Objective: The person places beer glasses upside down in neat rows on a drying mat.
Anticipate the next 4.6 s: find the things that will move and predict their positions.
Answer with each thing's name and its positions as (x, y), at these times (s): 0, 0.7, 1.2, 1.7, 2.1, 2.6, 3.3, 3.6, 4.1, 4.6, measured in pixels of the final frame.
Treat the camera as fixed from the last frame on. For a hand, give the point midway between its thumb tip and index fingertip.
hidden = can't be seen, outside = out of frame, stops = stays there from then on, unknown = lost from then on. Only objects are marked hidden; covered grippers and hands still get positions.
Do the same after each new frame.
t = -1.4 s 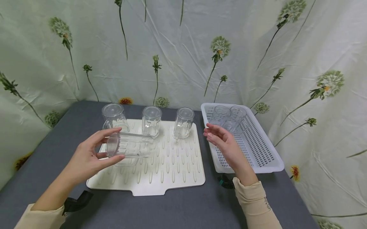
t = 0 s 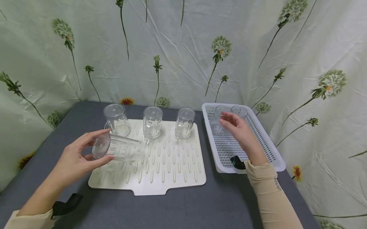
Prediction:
clear beer mug with handle: (118, 148) (112, 150) (107, 152) (104, 154) (102, 155) (100, 156) (103, 153) stops
left hand: (109, 144) (103, 145) (97, 144) (95, 147) (93, 148) (93, 148) (99, 146) (101, 145) stops
right hand: (220, 117) (227, 110) (230, 110) (229, 110) (228, 109) (225, 109) (225, 111) (223, 110) (223, 111) (221, 112)

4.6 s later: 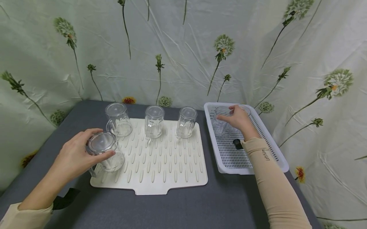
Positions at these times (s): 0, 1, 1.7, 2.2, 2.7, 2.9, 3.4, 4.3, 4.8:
clear beer mug with handle: (221, 120) (222, 121) (227, 121) (229, 121) (229, 120) (229, 120) (230, 120) (225, 120) (220, 121)
left hand: (106, 143) (104, 142) (108, 139) (111, 137) (119, 138) (124, 139) (131, 138) (140, 137) (144, 136)
right hand: (223, 112) (225, 114) (231, 113) (235, 113) (235, 112) (236, 113) (238, 113) (236, 115) (234, 116)

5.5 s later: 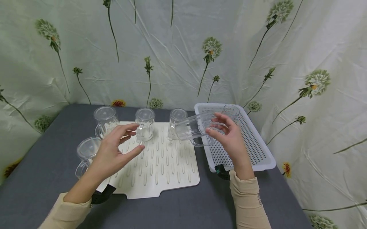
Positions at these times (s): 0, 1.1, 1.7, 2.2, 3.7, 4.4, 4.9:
clear beer mug with handle: (195, 126) (176, 133) (172, 134) (166, 137) (164, 137) (160, 137) (159, 139)
left hand: (139, 137) (142, 138) (147, 136) (151, 137) (149, 137) (146, 136) (145, 137)
right hand: (210, 123) (194, 129) (190, 132) (186, 134) (181, 137) (178, 138) (181, 135)

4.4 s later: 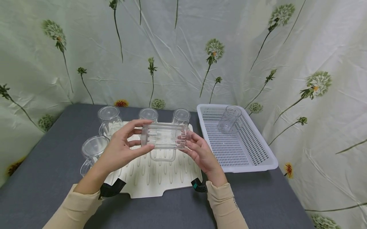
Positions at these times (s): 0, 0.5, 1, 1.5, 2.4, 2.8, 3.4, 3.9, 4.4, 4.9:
clear beer mug with handle: (165, 137) (163, 138) (161, 139) (160, 141) (157, 143) (154, 143) (151, 144) (149, 145) (146, 147) (144, 149)
left hand: (151, 135) (150, 136) (149, 135) (149, 136) (149, 137) (148, 138) (146, 139) stops
right hand: (182, 137) (184, 134) (189, 128) (198, 122) (211, 114) (218, 110) (226, 107) (232, 105) stops

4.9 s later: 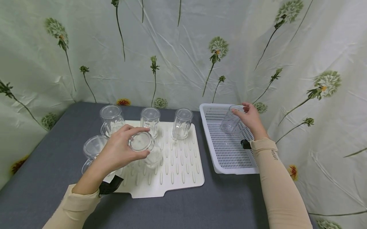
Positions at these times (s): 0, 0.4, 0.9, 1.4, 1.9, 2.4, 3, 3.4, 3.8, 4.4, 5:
left hand: (147, 142) (148, 144) (148, 142) (148, 140) (147, 140) (148, 141) (148, 141) (148, 140) (150, 141) (152, 137) (158, 131)
right hand: (237, 106) (238, 107) (238, 110) (236, 112) (236, 113) (236, 113) (235, 113) (236, 114) (236, 113) (237, 111) (239, 110)

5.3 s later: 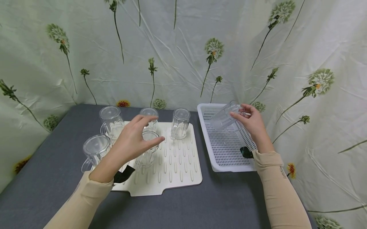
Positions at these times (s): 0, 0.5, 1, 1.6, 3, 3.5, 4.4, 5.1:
clear beer mug with handle: (226, 116) (224, 115) (222, 115) (219, 115) (210, 122) (208, 122) (204, 124) (202, 128)
left hand: (158, 128) (165, 126) (175, 123) (184, 120) (194, 121) (193, 120) (192, 121) (191, 124)
right hand: (236, 108) (238, 109) (238, 109) (237, 110) (227, 120) (225, 120) (220, 125) (223, 123)

